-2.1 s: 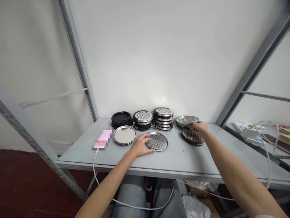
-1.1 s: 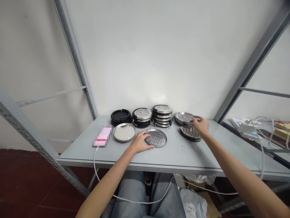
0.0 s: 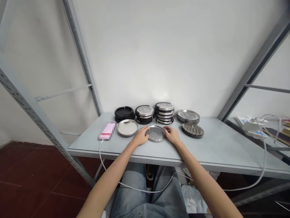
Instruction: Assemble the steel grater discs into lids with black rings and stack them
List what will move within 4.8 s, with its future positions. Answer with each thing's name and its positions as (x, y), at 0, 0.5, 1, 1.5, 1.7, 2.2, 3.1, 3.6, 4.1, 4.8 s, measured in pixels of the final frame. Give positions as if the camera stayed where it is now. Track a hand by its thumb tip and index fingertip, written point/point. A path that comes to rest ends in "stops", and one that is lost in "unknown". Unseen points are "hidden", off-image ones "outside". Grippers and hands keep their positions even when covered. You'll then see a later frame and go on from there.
right hand: (164, 129)/(162, 129) (162, 132)/(161, 131) (163, 133)/(161, 133) (163, 133)/(161, 133) (163, 133)/(161, 133) (162, 133)/(161, 133) (163, 133)/(161, 135) (164, 133)/(162, 136) (164, 134)/(162, 136) (164, 132)/(161, 130)

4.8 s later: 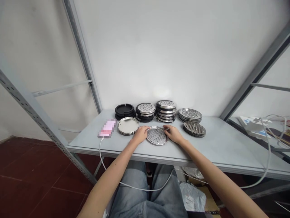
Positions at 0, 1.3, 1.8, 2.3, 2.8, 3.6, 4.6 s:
left hand: (146, 130)/(151, 129) (145, 131)/(152, 129) (146, 130)/(151, 129) (151, 129)/(151, 125) (156, 142)/(155, 127) (155, 140)/(153, 127) (154, 137)/(153, 129)

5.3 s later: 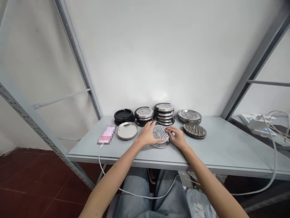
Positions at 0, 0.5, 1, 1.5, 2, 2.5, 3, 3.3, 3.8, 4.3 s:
steel grater disc: (160, 133) (162, 131) (159, 131) (186, 121) (193, 126) (195, 127) stops
shallow steel dish: (159, 141) (159, 141) (159, 141) (159, 141) (159, 141) (159, 141) (159, 141) (157, 139) (156, 137) (158, 135)
left hand: (163, 141)/(156, 121) (169, 144)/(163, 118) (164, 143)/(160, 119) (153, 141)/(148, 127) (149, 139)/(148, 132) (148, 138)/(148, 133) (148, 138)/(148, 135) (153, 144)/(150, 133) (154, 147)/(149, 130) (156, 147)/(150, 127)
right hand: (167, 131)/(165, 131) (170, 130)/(167, 130) (165, 131)/(164, 132) (194, 126)/(193, 126) (204, 128)/(204, 129) (205, 130)/(208, 129) (204, 130)/(206, 130) (201, 130)/(200, 126) (166, 129)/(165, 127) (167, 129)/(168, 127)

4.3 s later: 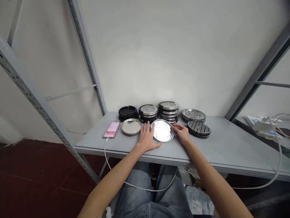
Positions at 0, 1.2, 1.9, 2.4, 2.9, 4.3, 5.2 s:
shallow steel dish: (162, 131) (144, 124) (131, 124) stops
perforated steel lid: (149, 109) (149, 109) (149, 109) (149, 109) (149, 109) (160, 121) (159, 128)
black plastic ring holder: (148, 111) (148, 111) (148, 111) (148, 111) (148, 111) (159, 124) (157, 130)
steel dish with grater insert: hidden hidden hidden hidden hidden (160, 124) (159, 131)
left hand: (159, 143)/(154, 123) (150, 136)/(146, 113) (140, 131)/(131, 115) (140, 130)/(132, 118) (146, 116)/(147, 107) (151, 127)/(157, 122) (155, 135)/(157, 130)
right hand: (171, 126)/(172, 124) (169, 126)/(168, 124) (167, 127)/(166, 128) (166, 128)/(166, 128) (167, 128)/(166, 128) (171, 125)/(170, 126) (170, 127)/(167, 124)

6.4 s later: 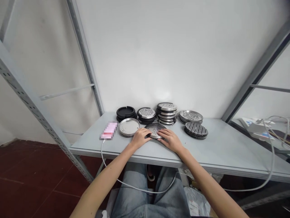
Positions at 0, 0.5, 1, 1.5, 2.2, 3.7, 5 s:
perforated steel lid: (156, 130) (162, 127) (169, 128) (182, 128) (164, 130) stops
black plastic ring holder: (154, 131) (155, 130) (157, 130) (155, 130) (115, 106) (120, 105) hidden
steel dish with grater insert: (156, 134) (162, 130) (169, 129) (181, 132) (164, 133) (165, 132) (165, 131)
left hand: (152, 138)/(152, 134) (150, 133)/(151, 128) (151, 133)/(152, 127) (152, 135)/(152, 129) (114, 109)/(115, 108) (119, 110)/(121, 113) unknown
right hand: (158, 139)/(156, 133) (171, 134)/(168, 129) (181, 129)/(178, 127) (199, 132)/(194, 128) (167, 137)/(166, 134) (165, 138)/(164, 135) (165, 139)/(164, 137)

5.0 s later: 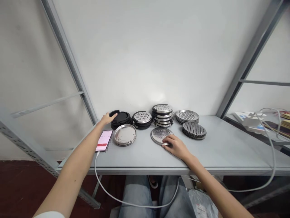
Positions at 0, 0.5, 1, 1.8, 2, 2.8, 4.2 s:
perforated steel lid: (162, 135) (162, 135) (162, 135) (162, 135) (162, 135) (162, 135) (159, 129)
right hand: (164, 145)/(163, 142) (164, 145)/(163, 142) (163, 144)/(163, 142) (124, 122)/(128, 113) (124, 123)/(128, 115) (125, 120)/(127, 113) (168, 135)/(164, 128)

